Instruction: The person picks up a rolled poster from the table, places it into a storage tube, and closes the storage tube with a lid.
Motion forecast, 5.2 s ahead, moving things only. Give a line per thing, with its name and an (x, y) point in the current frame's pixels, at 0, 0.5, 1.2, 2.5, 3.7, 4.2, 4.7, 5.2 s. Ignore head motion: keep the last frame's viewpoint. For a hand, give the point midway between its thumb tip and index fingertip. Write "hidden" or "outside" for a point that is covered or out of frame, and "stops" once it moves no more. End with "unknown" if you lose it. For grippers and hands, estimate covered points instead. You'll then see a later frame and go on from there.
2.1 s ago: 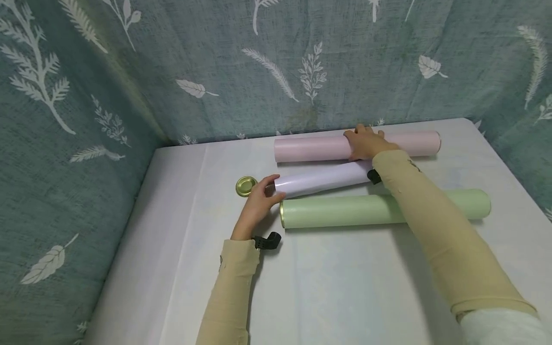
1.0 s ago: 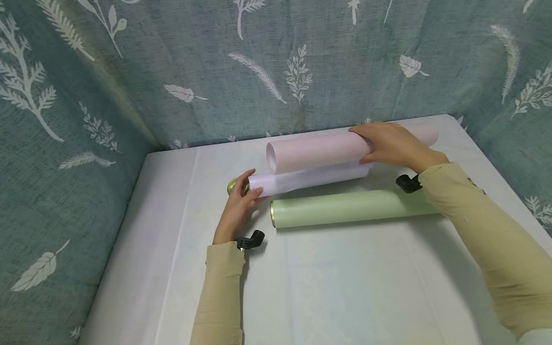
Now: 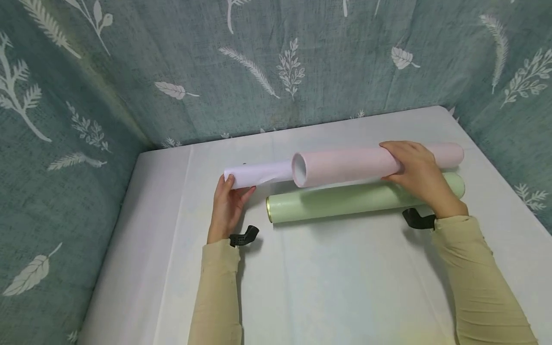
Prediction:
rolled white poster: (278, 172) (272, 170) (267, 171) (251, 172) (226, 172) stops
left hand: (228, 173) (223, 172) (220, 176) (212, 177) (191, 175) (185, 176) (193, 174) (196, 174)

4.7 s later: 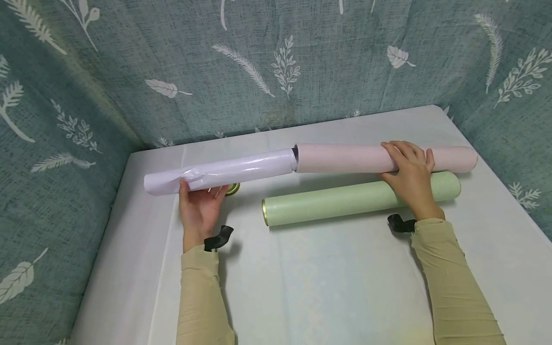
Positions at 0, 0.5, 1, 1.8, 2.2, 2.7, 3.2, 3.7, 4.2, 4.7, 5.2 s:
rolled white poster: (221, 172) (219, 171) (218, 171) (222, 170) (227, 170) (234, 169) (242, 167) (251, 165) (255, 163) stops
left hand: (186, 174) (189, 175) (191, 175) (196, 173) (207, 172) (214, 167) (223, 167) (228, 167) (215, 164) (199, 166) (194, 165)

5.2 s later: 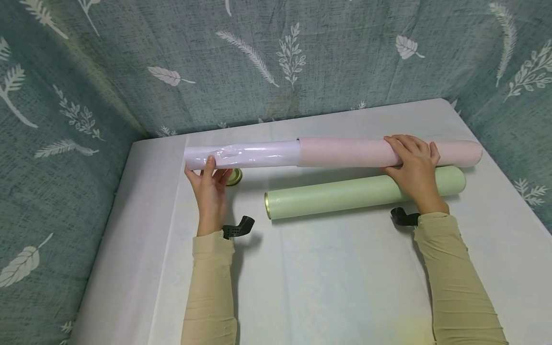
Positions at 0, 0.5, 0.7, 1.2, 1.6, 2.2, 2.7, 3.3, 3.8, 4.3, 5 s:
rolled white poster: (260, 155) (265, 154) (265, 153) (272, 153) (278, 154) (277, 154) (274, 155) stops
left hand: (197, 156) (201, 154) (201, 153) (208, 151) (212, 152) (219, 151) (225, 149) (233, 151) (237, 153) (240, 152) (246, 154)

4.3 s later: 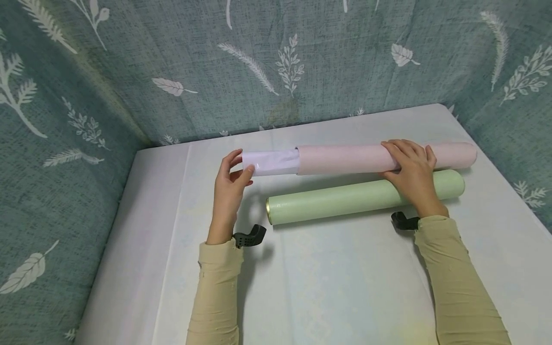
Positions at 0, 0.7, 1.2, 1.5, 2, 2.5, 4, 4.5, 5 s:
rolled white poster: (273, 163) (274, 163) (275, 162) (276, 163) (277, 163) (279, 162) (288, 162) (292, 162) (294, 162)
left hand: (241, 157) (247, 159) (249, 159) (249, 159) (252, 161) (258, 169) (275, 175) (279, 174) (286, 174)

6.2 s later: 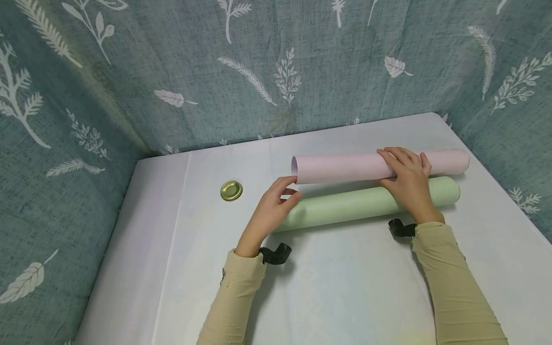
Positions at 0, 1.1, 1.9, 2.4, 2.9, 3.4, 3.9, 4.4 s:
round gold lid: (231, 191) (231, 191) (231, 191) (230, 188) (231, 189) (237, 197) (239, 200) (235, 197)
left hand: (294, 185) (284, 183) (234, 175) (226, 184) (233, 191) (235, 203) (237, 207) (233, 193)

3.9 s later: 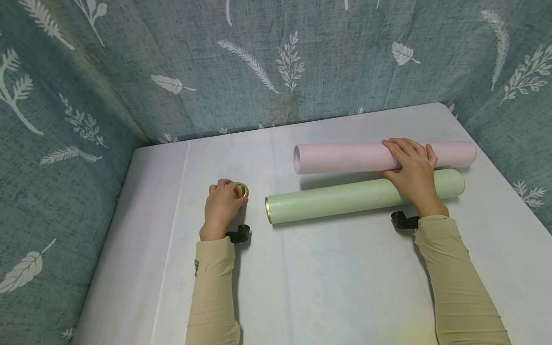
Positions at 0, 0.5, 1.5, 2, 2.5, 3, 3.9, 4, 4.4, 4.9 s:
round gold lid: (240, 192) (236, 189) (234, 185) (236, 179) (240, 175) (259, 169) (290, 161) (293, 161) stops
left hand: (237, 199) (234, 185) (227, 192) (233, 186) (238, 170) (254, 163) (284, 155) (286, 156) stops

